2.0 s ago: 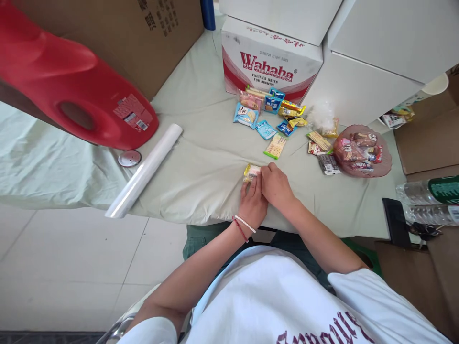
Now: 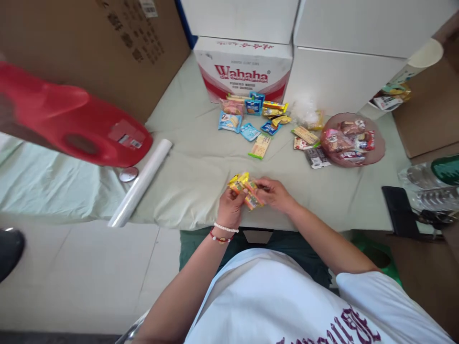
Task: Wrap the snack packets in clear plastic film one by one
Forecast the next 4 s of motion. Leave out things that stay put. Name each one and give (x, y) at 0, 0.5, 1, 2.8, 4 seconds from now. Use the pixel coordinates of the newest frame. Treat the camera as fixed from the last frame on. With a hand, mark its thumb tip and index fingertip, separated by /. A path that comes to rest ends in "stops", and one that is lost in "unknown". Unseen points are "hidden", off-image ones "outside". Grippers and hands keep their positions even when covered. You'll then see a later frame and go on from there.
film-wrapped orange and yellow snack bars: (247, 191) (373, 140) (363, 143) stops
left hand: (247, 188)/(243, 183) (237, 188)/(232, 184) (223, 195)/(225, 193) stops
right hand: (252, 190)/(249, 187) (367, 142)/(362, 144) (367, 143)/(372, 142) (349, 119)/(353, 118) (304, 140)/(303, 144)

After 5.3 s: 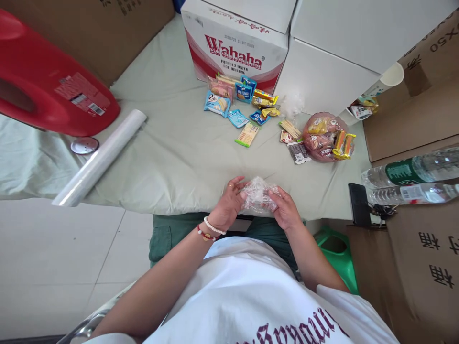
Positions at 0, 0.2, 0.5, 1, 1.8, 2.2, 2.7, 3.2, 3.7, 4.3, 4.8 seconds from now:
clear plastic film sheet: (257, 195) (259, 196) (255, 188) (256, 183) (246, 184) (237, 183) (248, 186) (244, 182) (242, 186) (236, 178) (238, 177)
left hand: (247, 191)/(245, 178) (261, 204)/(253, 183) (237, 180)/(231, 180) (227, 170)/(219, 175) (226, 175)/(221, 174) (198, 173)/(197, 175) (233, 191)/(240, 188) (225, 188)/(226, 171) (226, 189)/(213, 161) (225, 191)/(231, 175) (226, 191)/(223, 169)
right hand: (268, 191)/(268, 190) (265, 191)/(267, 193) (272, 193)/(275, 189) (290, 187)/(293, 184) (265, 176)/(267, 178) (264, 160)/(266, 163) (246, 158)/(247, 161) (257, 165)/(257, 159) (243, 162)/(237, 148) (212, 154)/(219, 143) (236, 121)/(232, 120)

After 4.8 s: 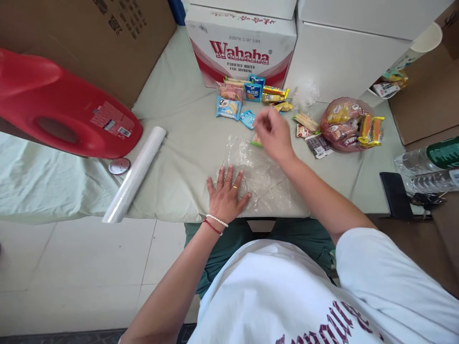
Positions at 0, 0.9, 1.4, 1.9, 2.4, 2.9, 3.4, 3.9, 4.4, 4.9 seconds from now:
pair of long yellow snack bars: (275, 95) (275, 95) (275, 95) (275, 95) (275, 95) (271, 92) (269, 100) (283, 99) (266, 164) (246, 166)
green-edged cracker packet: (306, 122) (306, 122) (306, 122) (299, 121) (293, 125) (292, 129) stops
left hand: (248, 193)/(242, 171) (230, 183)/(230, 168) (229, 184)/(226, 166) (229, 185)/(226, 166) (232, 185)/(226, 166) stops
right hand: (252, 122)/(248, 122) (274, 172)/(271, 160) (308, 140)/(305, 141) (298, 128)/(306, 122) (288, 133)/(299, 124) (279, 89)/(277, 88) (268, 100)/(270, 96) (281, 109)/(282, 110) (275, 170)/(265, 161) (250, 175)/(248, 160)

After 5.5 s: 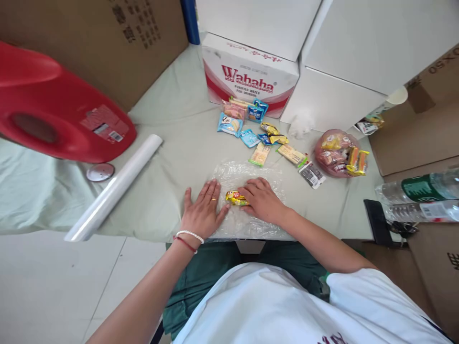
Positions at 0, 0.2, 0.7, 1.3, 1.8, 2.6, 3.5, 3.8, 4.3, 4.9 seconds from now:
red and white snack packet: hidden hidden hidden hidden hidden (299, 159) (244, 192) (238, 196) (242, 196) (240, 193)
bright blue snack packet: (257, 111) (257, 111) (257, 111) (250, 116) (257, 122) stops
right hand: (243, 209)/(239, 191) (242, 209)/(241, 190) (263, 109)/(268, 107) (243, 130)/(242, 118) (310, 151)/(304, 152) (295, 166)/(291, 157) (244, 200)/(241, 180) (239, 203)/(236, 183) (243, 203)/(237, 186) (239, 202)/(238, 182)

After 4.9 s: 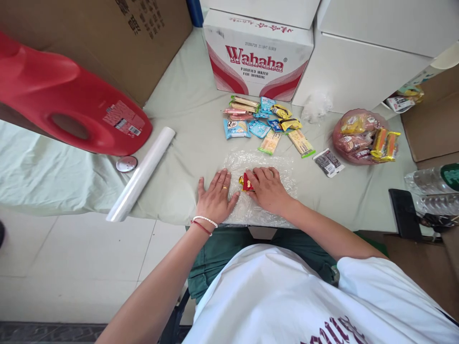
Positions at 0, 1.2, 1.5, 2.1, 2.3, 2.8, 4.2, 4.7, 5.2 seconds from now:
clear plastic film sheet: (258, 188) (259, 187) (257, 187) (253, 182) (254, 181) (256, 175) (258, 183) (261, 184) (268, 184)
red and white snack packet: (249, 182) (258, 180) (258, 180) (258, 180) (258, 180) (258, 180) (259, 178) (260, 179) (264, 178)
left hand: (238, 192)/(233, 171) (228, 187)/(232, 172) (210, 193)/(229, 180) (218, 179)/(222, 181) (221, 208)/(233, 189) (211, 165)/(203, 163) (226, 186)/(234, 182) (240, 176)/(231, 174) (264, 188)/(264, 181)
right hand: (248, 190)/(247, 171) (285, 219)/(277, 217) (285, 195)/(279, 196) (283, 178)/(283, 182) (283, 178)/(285, 183) (295, 177)/(292, 178) (255, 192)/(242, 188) (252, 199)/(242, 189) (260, 204)/(254, 203)

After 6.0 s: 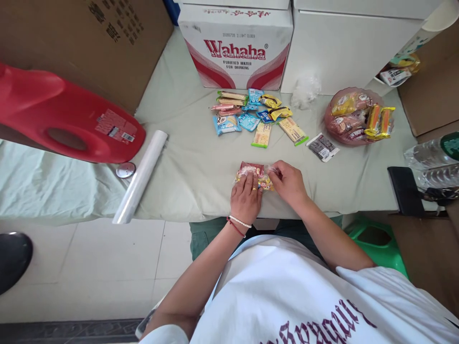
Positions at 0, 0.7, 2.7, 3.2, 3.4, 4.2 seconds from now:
clear plastic film sheet: (255, 178) (248, 175) hidden (360, 114) (362, 114) (370, 116)
pair of long yellow snack bars: (261, 182) (248, 180) hidden (359, 115) (361, 115) (370, 116)
left hand: (261, 189)/(258, 174) (237, 207)/(245, 210) (233, 193)/(235, 186) (233, 194)/(237, 187) (232, 195)/(237, 189) (245, 117)/(237, 113)
right hand: (269, 171)/(270, 174) (231, 189)/(240, 171) unknown

